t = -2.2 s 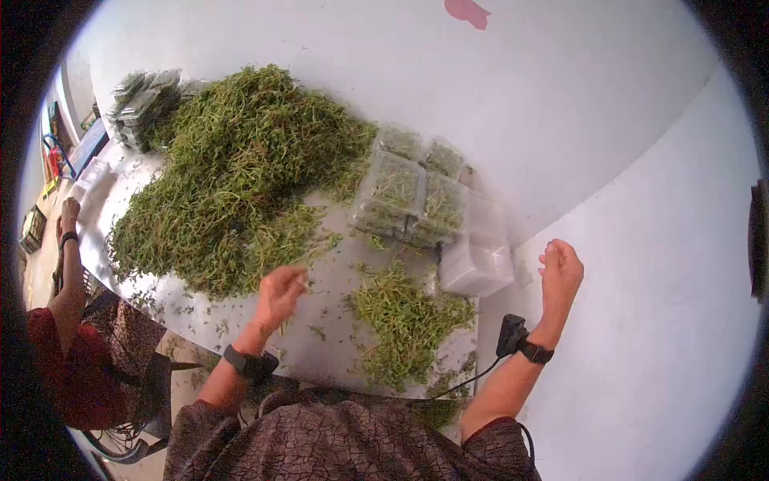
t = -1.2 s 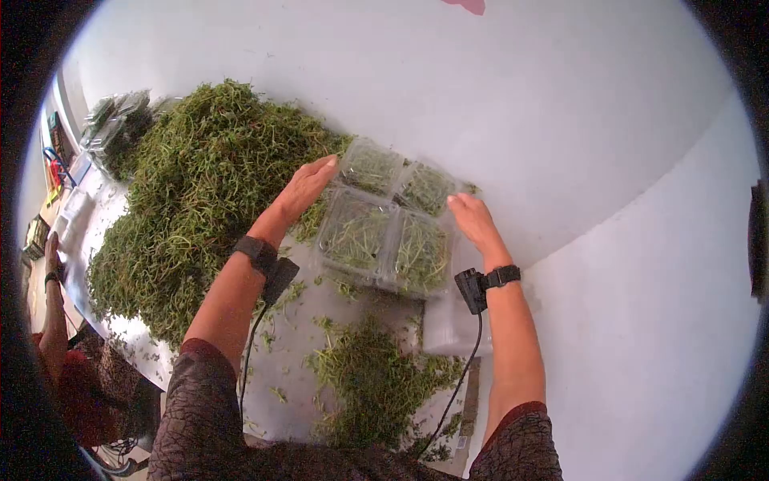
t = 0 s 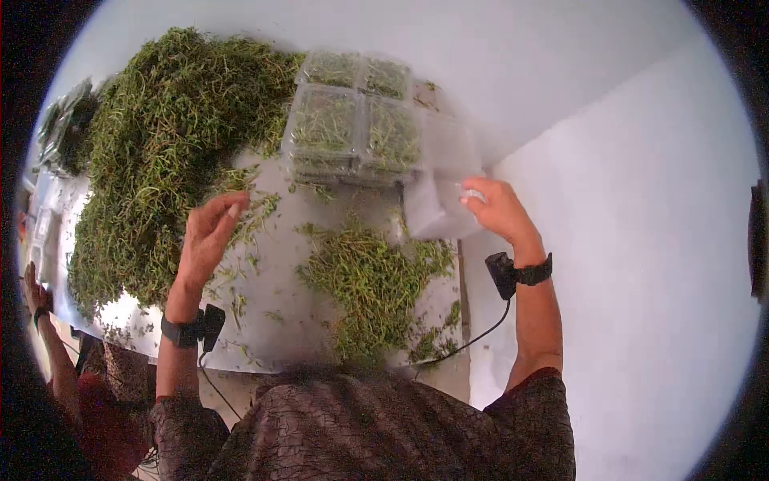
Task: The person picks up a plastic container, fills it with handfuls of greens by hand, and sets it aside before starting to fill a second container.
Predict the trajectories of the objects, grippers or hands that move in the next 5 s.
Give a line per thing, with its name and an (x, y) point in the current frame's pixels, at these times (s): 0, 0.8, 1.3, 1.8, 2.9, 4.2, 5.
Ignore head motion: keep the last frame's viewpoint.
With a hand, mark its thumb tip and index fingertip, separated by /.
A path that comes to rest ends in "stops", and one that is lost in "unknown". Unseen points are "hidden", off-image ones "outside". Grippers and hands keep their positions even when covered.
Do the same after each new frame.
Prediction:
clear plastic clamshell container: (447, 171) (454, 177) (459, 176) (462, 181) (479, 167) (278, 327) (227, 293)
left hand: (237, 208)/(246, 199) (282, 314)/(287, 306) (313, 316)/(318, 308) (331, 321)/(337, 310) (346, 325)/(346, 317) (249, 352)/(269, 319) (227, 314)/(236, 302)
right hand: (465, 201)/(467, 186) (455, 222)/(455, 215) (461, 215)/(461, 213) (478, 208)/(469, 201) (478, 196)/(489, 193) (345, 375)/(338, 369) (326, 327)/(320, 313)

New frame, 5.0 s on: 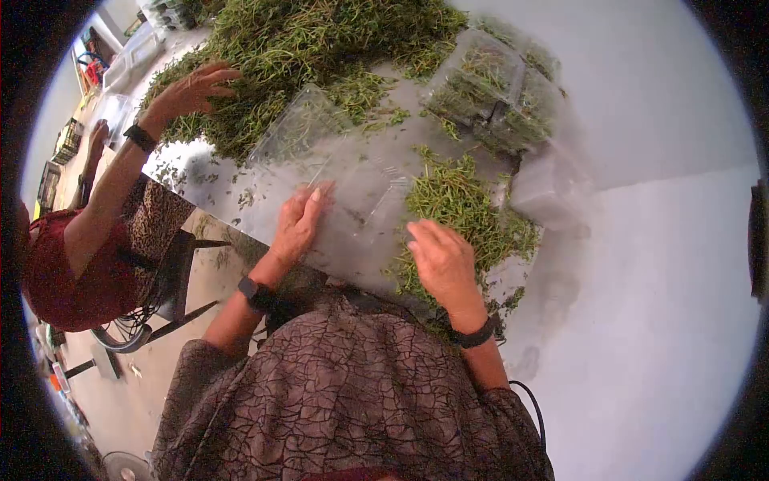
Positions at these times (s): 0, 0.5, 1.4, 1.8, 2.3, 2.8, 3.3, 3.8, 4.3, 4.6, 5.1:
handful of green sprigs: hidden hidden (479, 181) (476, 184) (473, 176) (363, 198) stops
left hand: (316, 191)/(327, 186) (318, 198)/(324, 188) (307, 188)/(311, 185) (312, 188)/(312, 182) (314, 191)/(314, 182) (314, 190)/(313, 181) (315, 189)/(316, 182) (315, 189)/(315, 181) (315, 189)/(316, 181) (314, 188)/(315, 180) (296, 201)/(289, 202)
right hand: (415, 244)/(418, 228) (380, 235)/(382, 220) (466, 186)/(477, 178) (471, 186)/(475, 186) (473, 179)/(475, 175) (460, 177)/(473, 173) (449, 182)/(457, 182) (457, 185)/(460, 186) (451, 186)/(452, 181) (435, 202)/(437, 193) (405, 244)/(406, 226)

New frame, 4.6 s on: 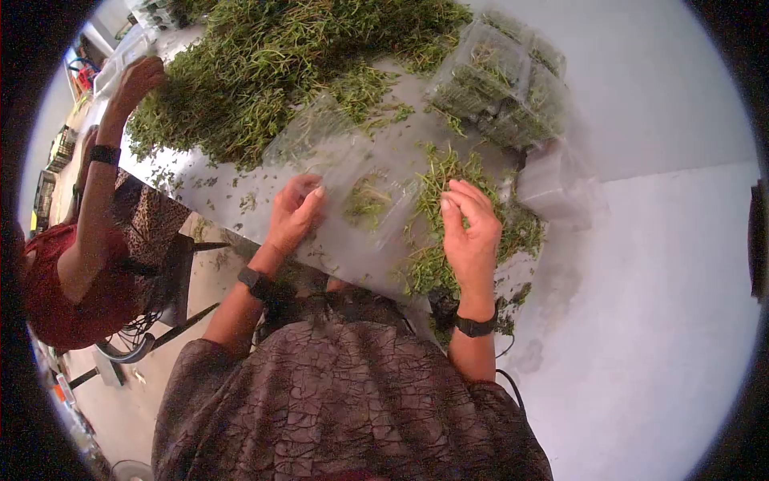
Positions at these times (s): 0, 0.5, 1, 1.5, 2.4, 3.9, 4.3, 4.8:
left hand: (319, 189)/(319, 181) (301, 203)/(293, 205) (369, 253)/(377, 231) (356, 235)/(366, 222) (456, 193)/(460, 177) (421, 183)/(425, 170) (444, 198)/(439, 194) (447, 195)/(443, 193)
right hand: (447, 203)/(448, 194) (415, 245)/(416, 227) (448, 269)/(451, 260) (457, 274)/(461, 267) (488, 267)/(480, 274) stops

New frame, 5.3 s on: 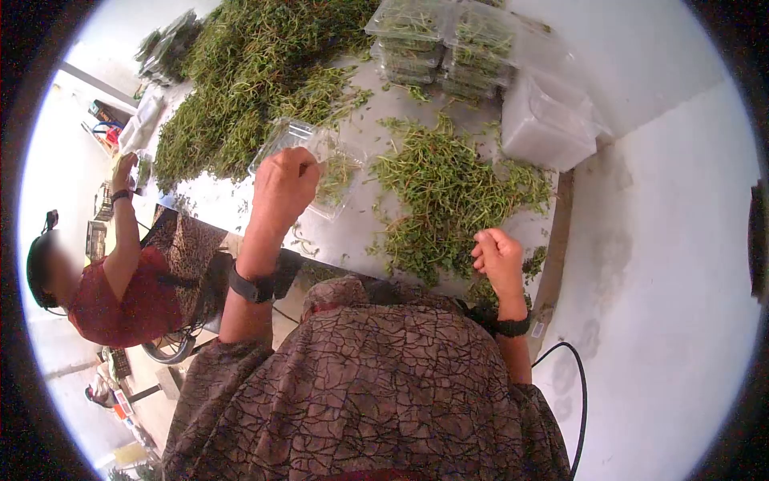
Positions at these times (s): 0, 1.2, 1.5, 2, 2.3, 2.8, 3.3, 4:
left hand: (319, 167)/(312, 167) (391, 167)/(393, 163) (329, 153)/(326, 150) (304, 163)/(300, 161) (295, 178)/(293, 177) (286, 192)/(287, 201) (295, 185)/(296, 203) (293, 194)/(295, 206)
right hand: (479, 233)/(473, 239) (481, 235)/(474, 239) (480, 235)/(474, 239) (480, 234)/(475, 240) (480, 234)/(476, 241) (465, 204)/(462, 201) (380, 189)/(391, 178) (416, 177)/(415, 169)

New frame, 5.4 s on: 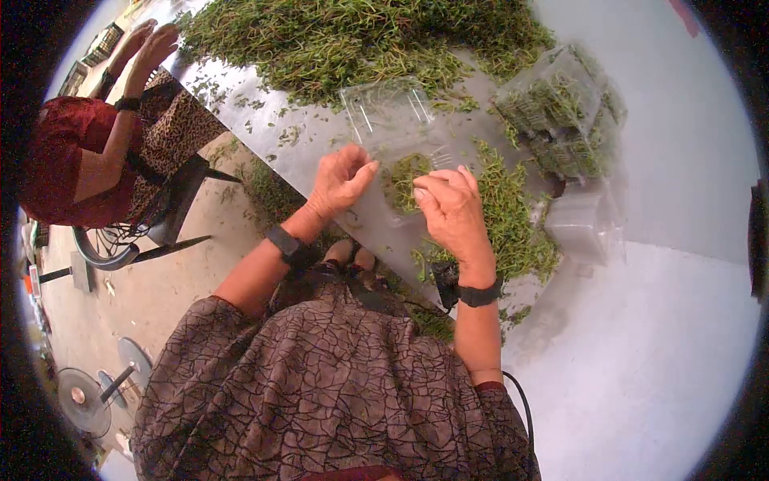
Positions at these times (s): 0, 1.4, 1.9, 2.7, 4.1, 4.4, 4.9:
right hand: (417, 194)/(420, 183) (501, 161)/(512, 167) (486, 208)/(486, 201) (508, 209)/(507, 198) (449, 177)/(451, 165) (444, 189)/(448, 174) (400, 198)/(402, 188)

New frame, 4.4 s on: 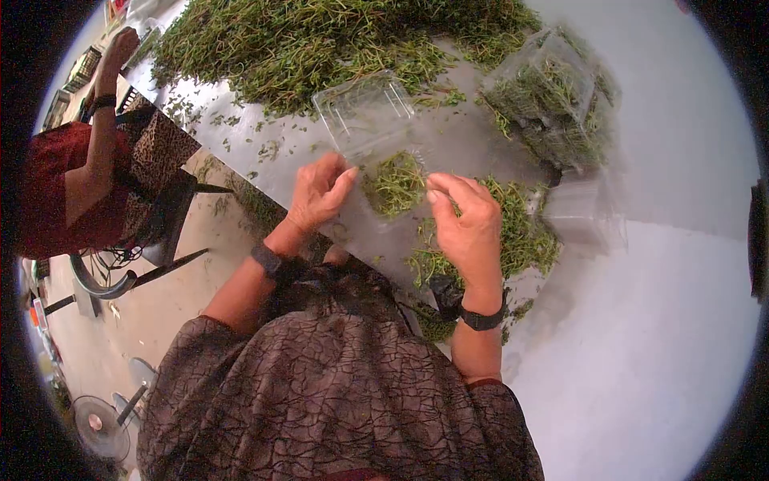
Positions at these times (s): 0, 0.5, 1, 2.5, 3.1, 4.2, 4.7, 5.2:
right hand: (431, 196)/(435, 179) (387, 207)/(388, 196) (390, 207)/(389, 198) (467, 181)/(469, 173) (415, 196)/(417, 180) (461, 212)/(467, 203) (466, 208)/(465, 202) (462, 180)/(462, 170)

